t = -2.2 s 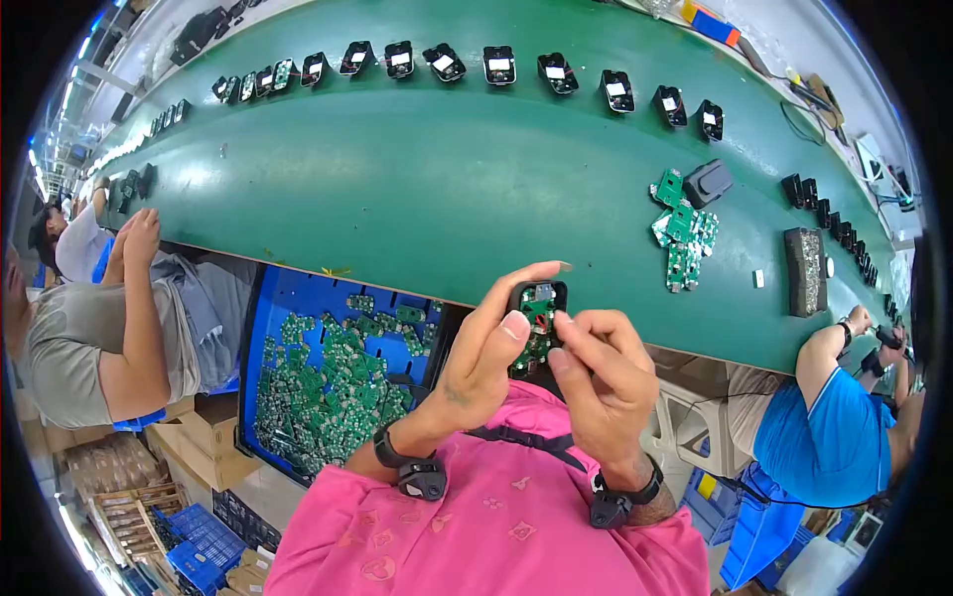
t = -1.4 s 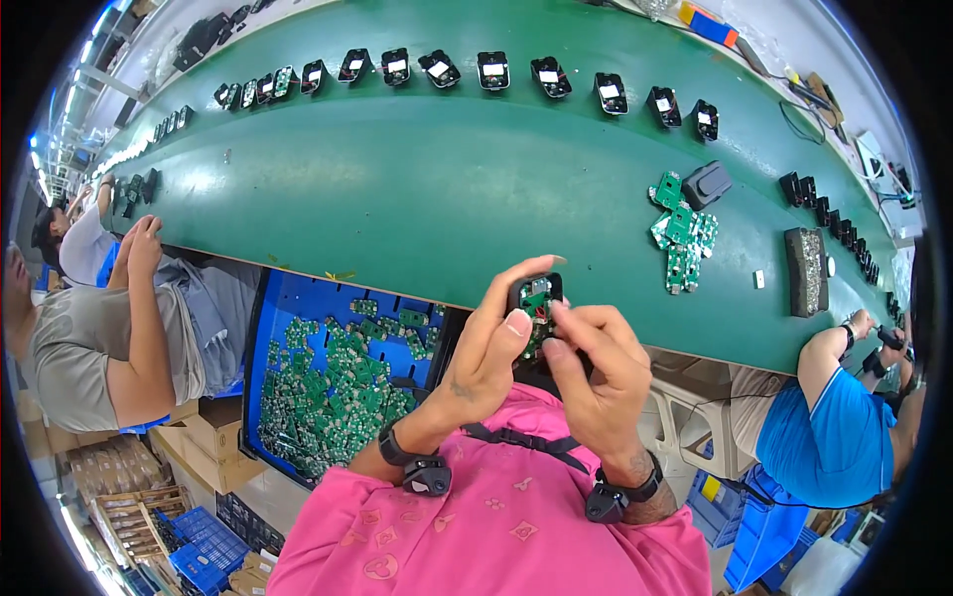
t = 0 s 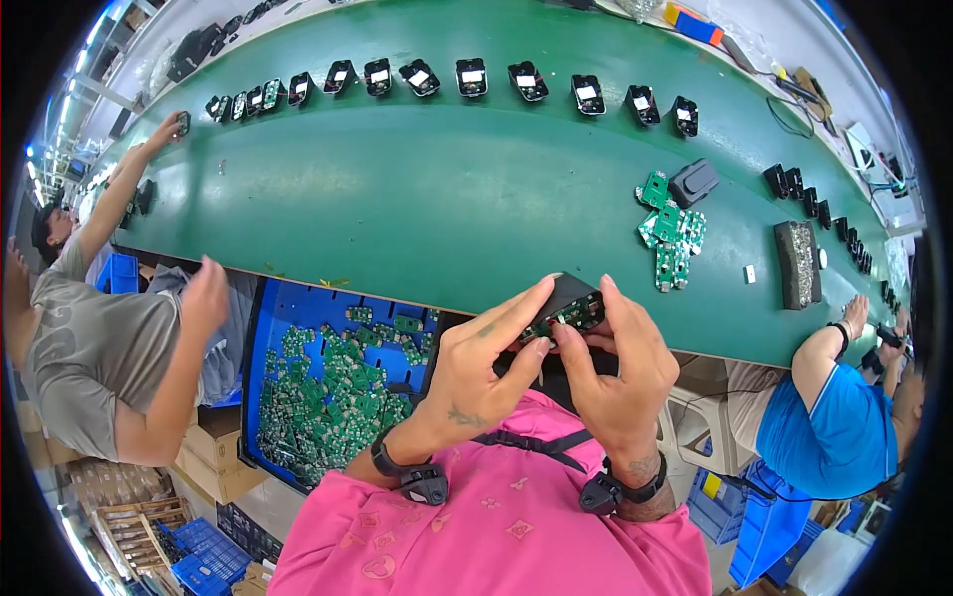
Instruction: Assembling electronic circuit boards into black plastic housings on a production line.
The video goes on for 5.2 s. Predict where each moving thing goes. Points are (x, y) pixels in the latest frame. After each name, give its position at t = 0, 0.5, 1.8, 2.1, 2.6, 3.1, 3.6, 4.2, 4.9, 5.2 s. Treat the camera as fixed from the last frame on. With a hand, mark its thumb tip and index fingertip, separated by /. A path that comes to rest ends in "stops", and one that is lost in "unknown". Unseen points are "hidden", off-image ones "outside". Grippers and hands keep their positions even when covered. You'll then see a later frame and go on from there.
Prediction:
black housing with green circuit board: (563, 311) (558, 311) (552, 310) (553, 310) (546, 312) (540, 306) (546, 309) (552, 310) (537, 296) (478, 267)
left hand: (537, 344)/(547, 281) (538, 339)/(543, 282) (532, 325)/(543, 283) (531, 323)/(546, 284) (530, 314)/(537, 282) (523, 314)/(540, 278) (529, 314)/(542, 277) (534, 322)/(546, 282) (523, 318)/(531, 268) (497, 297)/(473, 235)
right hand: (568, 329)/(598, 276) (567, 328)/(594, 272) (564, 316)/(571, 288) (557, 319)/(567, 291) (556, 327)/(582, 284) (550, 320)/(568, 283) (550, 315)/(560, 281) (555, 317)/(567, 274) (568, 281)/(555, 254) (512, 249)/(507, 231)

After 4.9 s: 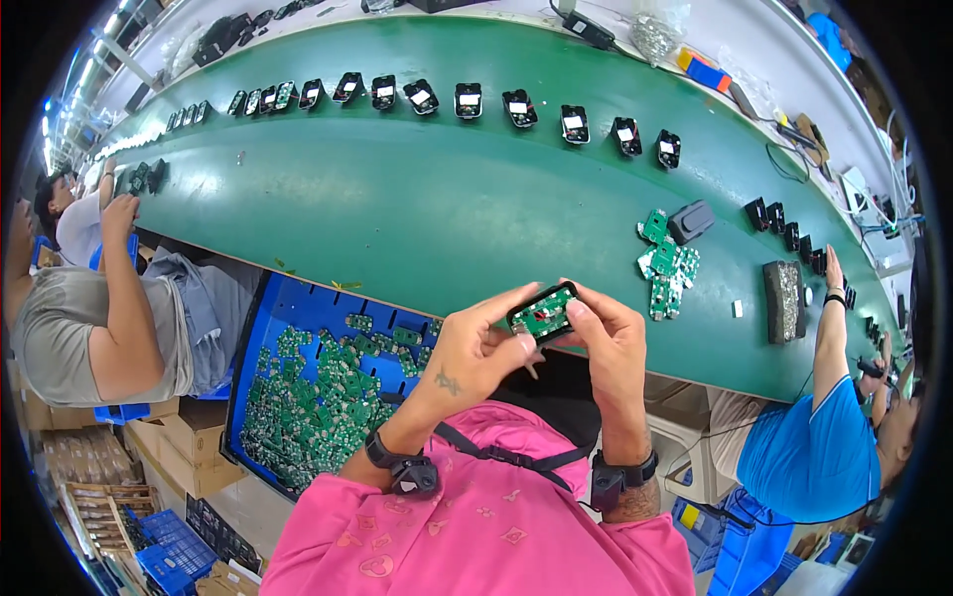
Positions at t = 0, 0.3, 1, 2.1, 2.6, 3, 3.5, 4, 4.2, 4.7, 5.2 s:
black housing with green circuit board: (543, 314) (491, 284) (237, 129) (222, 135) (222, 135) (222, 135) hidden hidden hidden hidden hidden
black plastic housing: (310, 94) (310, 94) (310, 94) (302, 102) (466, 258) (538, 265) (540, 262) (556, 257) (558, 262) (551, 257) (552, 256)
green circuit board: hidden hidden hidden hidden hidden hidden (655, 219) (656, 214) (648, 205) (660, 203) (561, 277)
left hand: (528, 335)/(537, 290) (503, 315)/(487, 255) (249, 135)/(239, 140) (309, 105)/(298, 123) (482, 278)/(447, 263) (540, 298)/(507, 254) (534, 288)/(519, 260) (545, 268)/(542, 257) (555, 276)/(553, 268) (551, 279)/(551, 272) (547, 288)/(544, 286)
right hand: (570, 304)/(560, 280) (522, 272)/(516, 256) (421, 259)/(422, 229) (412, 258)/(416, 228) (536, 285)/(541, 281) (647, 243)/(665, 243) (655, 226)/(670, 234) (652, 226)/(676, 222) (648, 218)/(667, 205) (675, 210)/(675, 213) (580, 267)/(577, 272)

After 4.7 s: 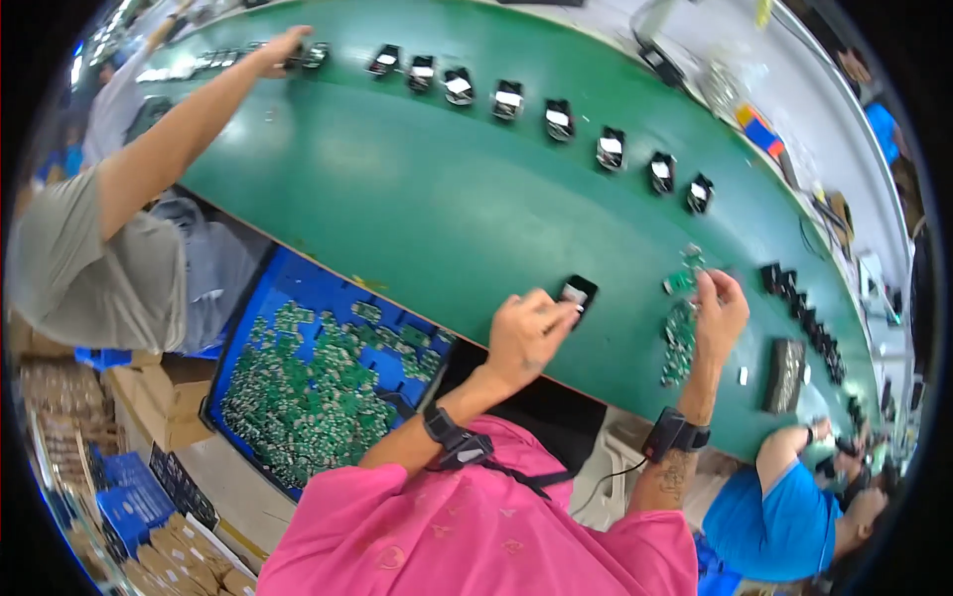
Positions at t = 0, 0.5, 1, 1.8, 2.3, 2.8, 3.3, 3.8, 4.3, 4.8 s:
black plastic housing: (576, 297) (577, 295) (580, 290) (597, 317) (607, 346) (611, 356) (615, 365) (579, 346) (588, 357) (595, 380)
green circuit board: (694, 262) (582, 319) (572, 311) (583, 325) (604, 369) (604, 386) (591, 404) (581, 365) (578, 379) (586, 407)
left hand: (572, 320)/(573, 312) (565, 327)/(562, 324) (555, 326)/(555, 258) (582, 339)/(593, 293) (584, 377)/(593, 322) (587, 392)/(608, 349) (583, 395)/(619, 364) (568, 377)/(571, 309) (581, 392)/(592, 330) (580, 398)/(604, 352)
right hand: (707, 274)/(705, 276) (604, 315)/(600, 318) (592, 310)/(592, 311) (594, 326)/(599, 319) (611, 386)/(614, 385) (611, 402)/(615, 401) (615, 407)/(616, 405) (603, 378)/(608, 377) (592, 396)/(597, 389) (603, 406)/(595, 417)

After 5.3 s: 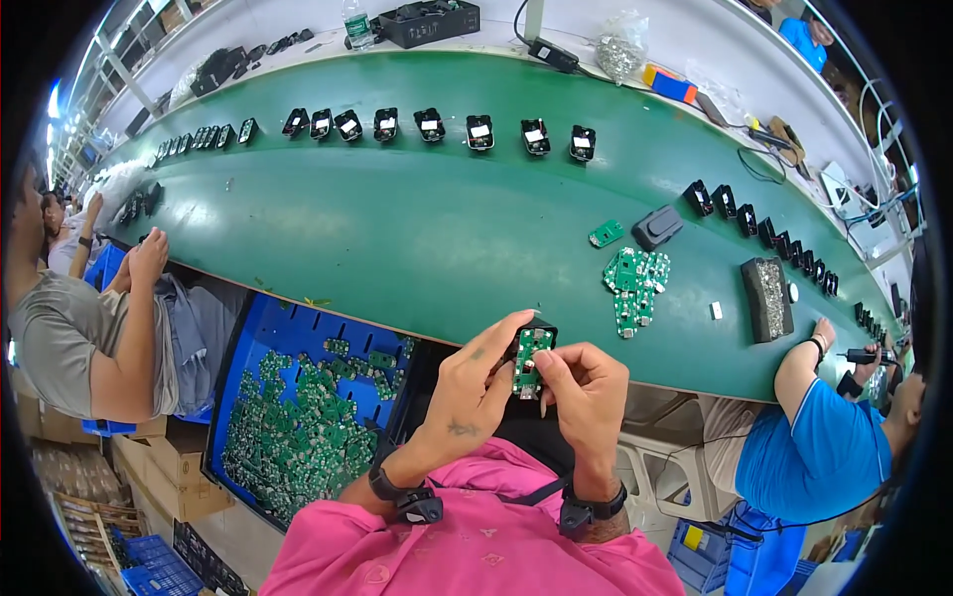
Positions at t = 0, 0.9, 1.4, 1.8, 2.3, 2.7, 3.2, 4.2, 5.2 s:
black plastic housing: (536, 335) (529, 343) (520, 342) (519, 346) (524, 348) (527, 329) (497, 281) (304, 131) (310, 120)
black plastic housing: (320, 124) (320, 124) (320, 124) (320, 124) (320, 124) (320, 124) (320, 124) (320, 124) (346, 133)
green circuit board: (532, 362) (527, 366) (520, 353) (518, 351) (524, 352) (527, 331) (497, 281) (304, 131) (310, 119)
left hand: (508, 364)/(525, 313) (502, 362)/(519, 315) (502, 366)/(509, 319) (508, 358)/(511, 316) (512, 355)/(517, 318) (512, 330)/(518, 297) (490, 306)/(487, 253) (312, 143)/(295, 131) (342, 153)/(346, 114)
right hand: (542, 353)/(543, 364) (544, 360)/(545, 371) (535, 352)/(542, 360) (536, 349)/(538, 322) (530, 343)/(534, 309) (535, 319)/(524, 309) (510, 284)/(508, 272) (450, 270)/(453, 257) (456, 266)/(461, 256)

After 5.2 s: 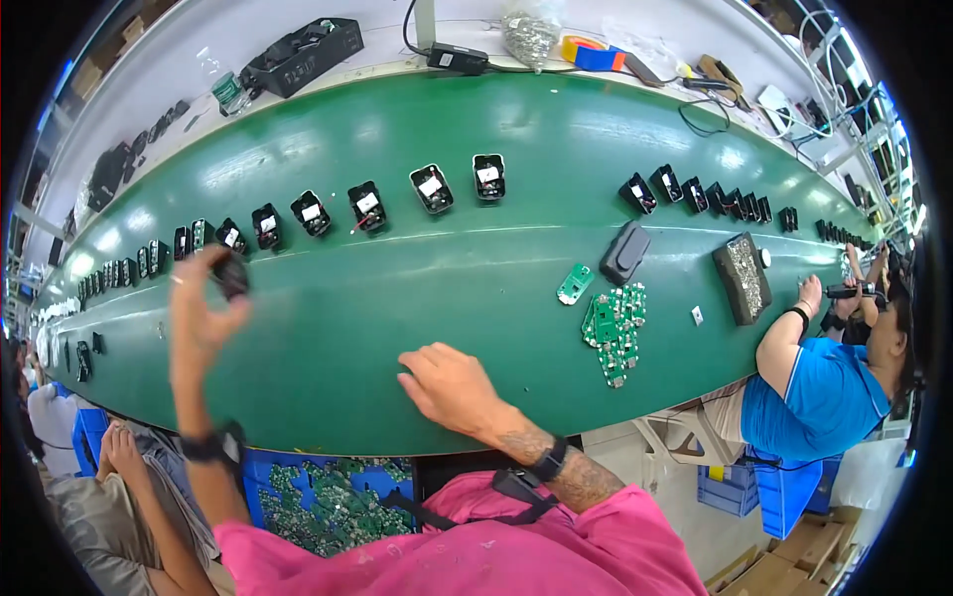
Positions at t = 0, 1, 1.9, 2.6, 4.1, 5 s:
black plastic housing: (229, 276) (476, 362) (476, 362) (476, 362) (480, 361) (492, 412)
green circuit board: (575, 283) (459, 402) (486, 381) (484, 382) (478, 370) (503, 429)
left hand: (236, 298)/(220, 250) (447, 431)/(437, 413) (446, 421)/(438, 403) (469, 384)/(461, 379) (472, 381)/(464, 338) (499, 433)/(477, 390)
right hand: (405, 379)/(406, 367) (483, 396)/(474, 380) (506, 374)/(502, 352) (493, 377)/(489, 356) (496, 368)/(497, 346) (524, 427)/(529, 423)

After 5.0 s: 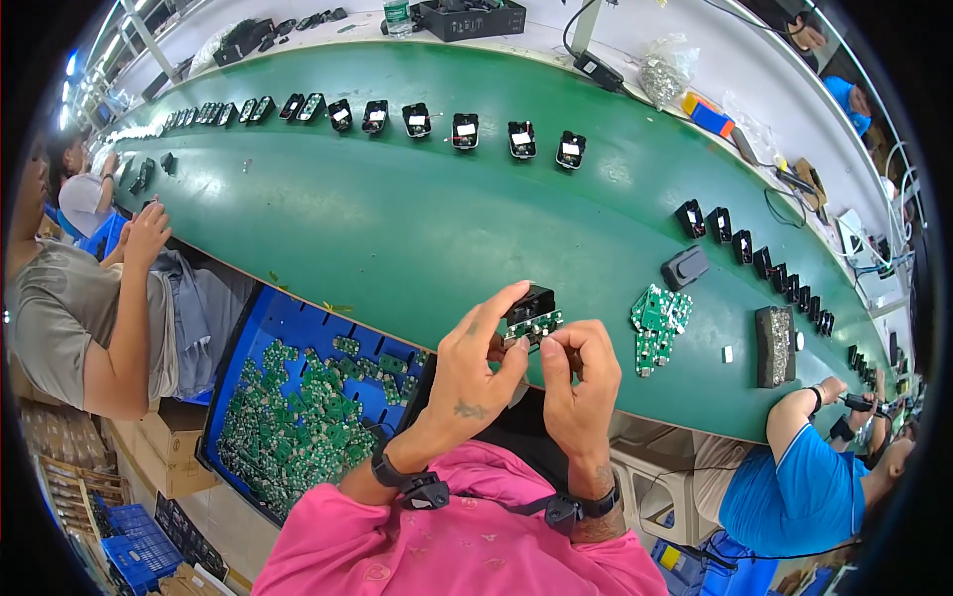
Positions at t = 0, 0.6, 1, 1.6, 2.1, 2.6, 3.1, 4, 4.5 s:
black plastic housing: (530, 307) (534, 331) (548, 349) (555, 371) (554, 369) (552, 375) (543, 378) (550, 380) (577, 388)
green circuit board: (533, 328) (539, 356) (549, 377) (550, 381) (550, 385) (550, 385) (550, 397) (550, 415) (579, 405)
left hand: (522, 344)/(524, 288) (526, 372)/(527, 313) (530, 384)/(550, 334) (530, 407)/(565, 366) (533, 397)/(555, 353) (530, 400)/(547, 344) (537, 407)/(555, 360) (547, 412)/(557, 353) (564, 404)/(572, 349)
right hand: (549, 343)/(554, 344) (557, 371)/(563, 372) (559, 392)/(565, 391) (561, 407)/(566, 402) (556, 401)/(557, 399) (559, 403)/(561, 401) (555, 408)/(559, 405) (572, 420)/(573, 422) (594, 407)/(581, 413)

